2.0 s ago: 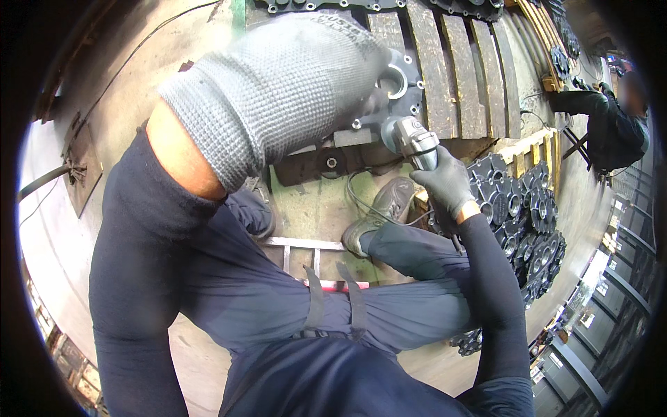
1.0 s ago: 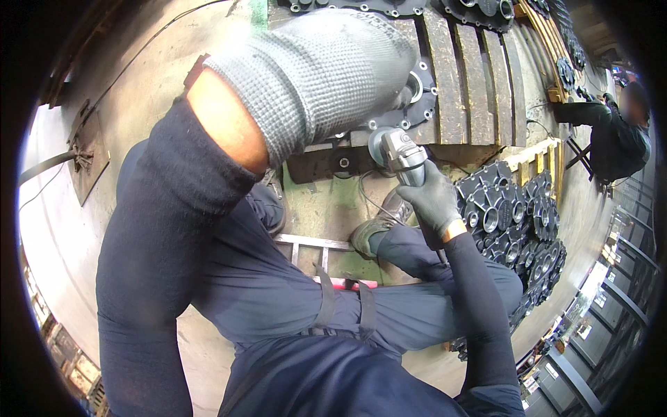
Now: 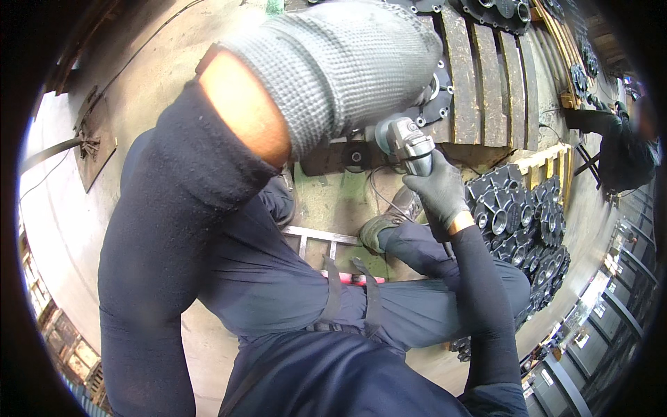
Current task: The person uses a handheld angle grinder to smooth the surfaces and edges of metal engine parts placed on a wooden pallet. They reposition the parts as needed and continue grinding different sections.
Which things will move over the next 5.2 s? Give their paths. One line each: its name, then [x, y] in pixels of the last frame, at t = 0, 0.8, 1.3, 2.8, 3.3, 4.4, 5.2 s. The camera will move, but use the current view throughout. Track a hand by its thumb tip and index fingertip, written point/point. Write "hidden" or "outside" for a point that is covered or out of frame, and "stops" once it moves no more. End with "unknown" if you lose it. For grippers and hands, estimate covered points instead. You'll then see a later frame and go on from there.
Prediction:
angle grinder: [419, 164] [378, 173] [381, 176] [305, 183] [434, 199] [602, 217] [618, 216]
black metal gearbox cover: [432, 99] [432, 99] [432, 99] [432, 99] [432, 99] [391, 72] [441, 59]
left hand: [399, 89]/[412, 65] [363, 91]/[371, 79] [346, 91]/[349, 83] [247, 90]/[255, 81] [335, 68]/[319, 39] [395, 118]/[424, 90] [487, 107]/[493, 68]
right hand: [409, 179]/[424, 157] [371, 188]/[385, 161] [375, 192]/[386, 163] [294, 201]/[309, 169] [417, 201]/[428, 180] [625, 212]/[612, 187] [634, 210]/[619, 190]

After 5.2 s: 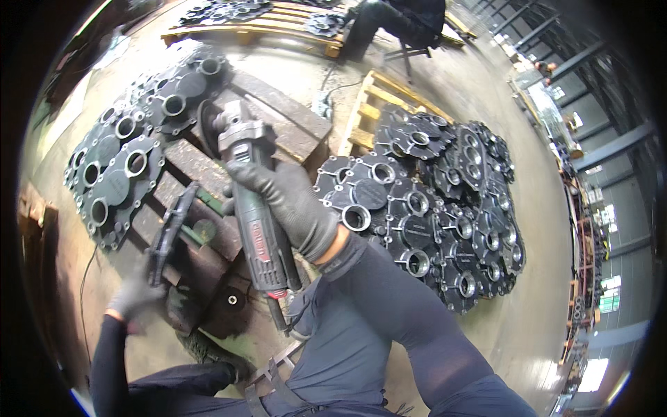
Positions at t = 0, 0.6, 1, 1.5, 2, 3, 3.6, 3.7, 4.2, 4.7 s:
angle grinder: [253, 198] [227, 226] [206, 224] [195, 255] [197, 278] [177, 255] [155, 275] [151, 278] [149, 281] [142, 304]
black metal gearbox cover: [173, 231] [150, 233] [187, 263] stops
left hand: [159, 286]/[149, 249] [120, 262]/[116, 252] [145, 270]/[139, 264] [96, 248]/[95, 243] [162, 356]/[160, 354] [170, 349]/[171, 346] [169, 341]/[171, 330] [167, 344]/[168, 332] [165, 362]/[170, 357] [169, 374]/[173, 361]
right hand: [235, 167]/[233, 175] [203, 192]/[215, 196] [182, 194]/[199, 202] [169, 238]/[186, 234] [180, 283]/[192, 272] [164, 258]/[175, 247] [146, 282]/[156, 273] [141, 284]/[152, 277] [143, 294]/[151, 274] [141, 317]/[144, 296]

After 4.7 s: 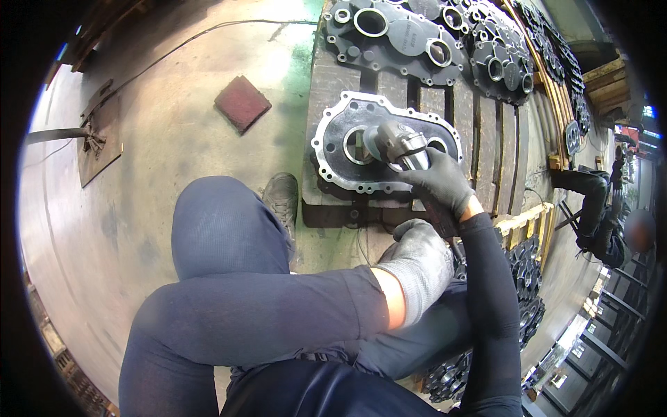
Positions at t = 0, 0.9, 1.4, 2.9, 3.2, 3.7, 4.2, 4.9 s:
angle grinder: [416, 167] [381, 171] [394, 184] [440, 182] [446, 188] [470, 192] [477, 197] [492, 194]
left hand: [414, 283]/[420, 270] [399, 289]/[405, 276] [410, 284]/[414, 270] [427, 276]/[423, 271] [434, 276]/[432, 262] [452, 268]/[441, 259] [452, 264]/[448, 257] [469, 260]/[465, 251]
right hand: [403, 175]/[417, 160] [369, 187]/[388, 163] [395, 202]/[403, 165] [437, 199]/[442, 158] [444, 202]/[449, 163] [466, 205]/[475, 173] [474, 207]/[482, 174] [486, 203]/[496, 181]

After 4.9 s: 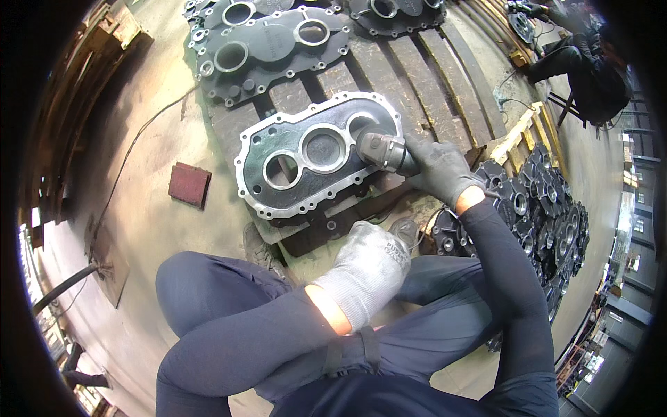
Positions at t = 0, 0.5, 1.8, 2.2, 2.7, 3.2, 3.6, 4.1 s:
angle grinder: [413, 163] [438, 146] [433, 182] [427, 163] [403, 132] [343, 142] [300, 160] [263, 171]
left hand: [387, 270]/[381, 260] [392, 263]/[386, 257] [386, 269]/[383, 263] [385, 269]/[380, 264] [370, 281]/[367, 274] [355, 290]/[362, 276] [335, 309]/[340, 297] [321, 314]/[324, 306]
right hand: [411, 176]/[409, 145] [436, 160]/[436, 133] [413, 177]/[418, 169] [412, 166]/[435, 156] [388, 140]/[409, 126] [329, 157]/[346, 131] [290, 177]/[304, 141] [255, 189]/[265, 155]

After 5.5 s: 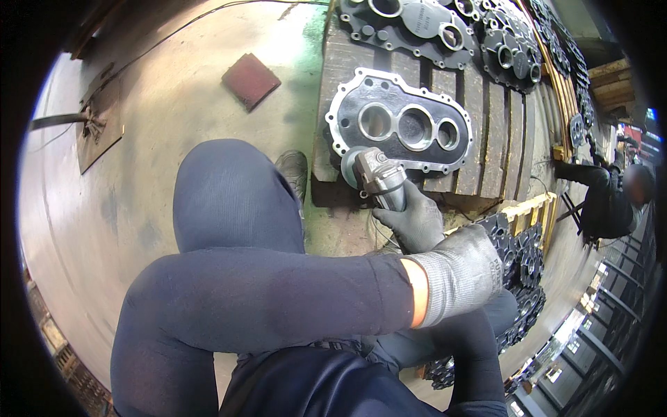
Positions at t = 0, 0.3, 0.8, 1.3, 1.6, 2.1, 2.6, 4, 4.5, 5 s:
angle grinder: [392, 198] [422, 202] [460, 198] [486, 193] [499, 188] [506, 174] [519, 164] [451, 99] [398, 90] [359, 103]
left hand: [454, 270]/[448, 277] [467, 268]/[464, 271] [486, 260]/[485, 257] [502, 253]/[499, 250] [508, 251]/[505, 247] [509, 244]/[507, 239] [506, 242]/[505, 238] [466, 248]/[461, 247] [421, 257]/[433, 246] [378, 277]/[392, 267]
right hand: [377, 213]/[396, 180] [409, 215]/[425, 183] [449, 209]/[463, 187] [479, 201]/[490, 190] [492, 194]/[501, 188] [499, 176]/[510, 173] [515, 152]/[514, 156] [437, 79]/[441, 92] [379, 68]/[388, 80] [330, 93]/[351, 86]

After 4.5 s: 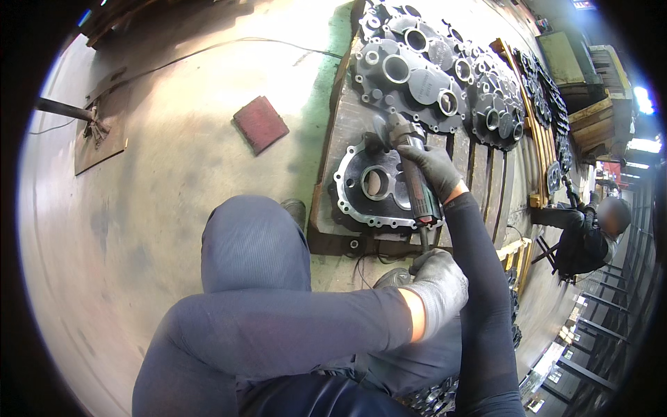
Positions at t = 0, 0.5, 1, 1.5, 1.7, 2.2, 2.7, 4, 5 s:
angle grinder: [413, 167] [383, 178] [358, 197] [369, 236] [382, 252] [431, 267] [466, 263] [510, 246] [473, 281]
left hand: [427, 304]/[434, 296] [392, 320]/[401, 311] [394, 331]/[394, 324] [379, 345]/[384, 339] [386, 344]/[392, 336] [409, 340]/[412, 333] [447, 328]/[442, 326] [471, 313]/[467, 308] [457, 327]/[454, 323]
right hand: [402, 148]/[404, 155] [362, 167]/[375, 159] [339, 210]/[361, 189] [364, 251]/[371, 226] [378, 266]/[384, 238] [425, 276]/[430, 246] [464, 267]/[468, 243] [509, 240]/[506, 236] [481, 266]/[469, 267]

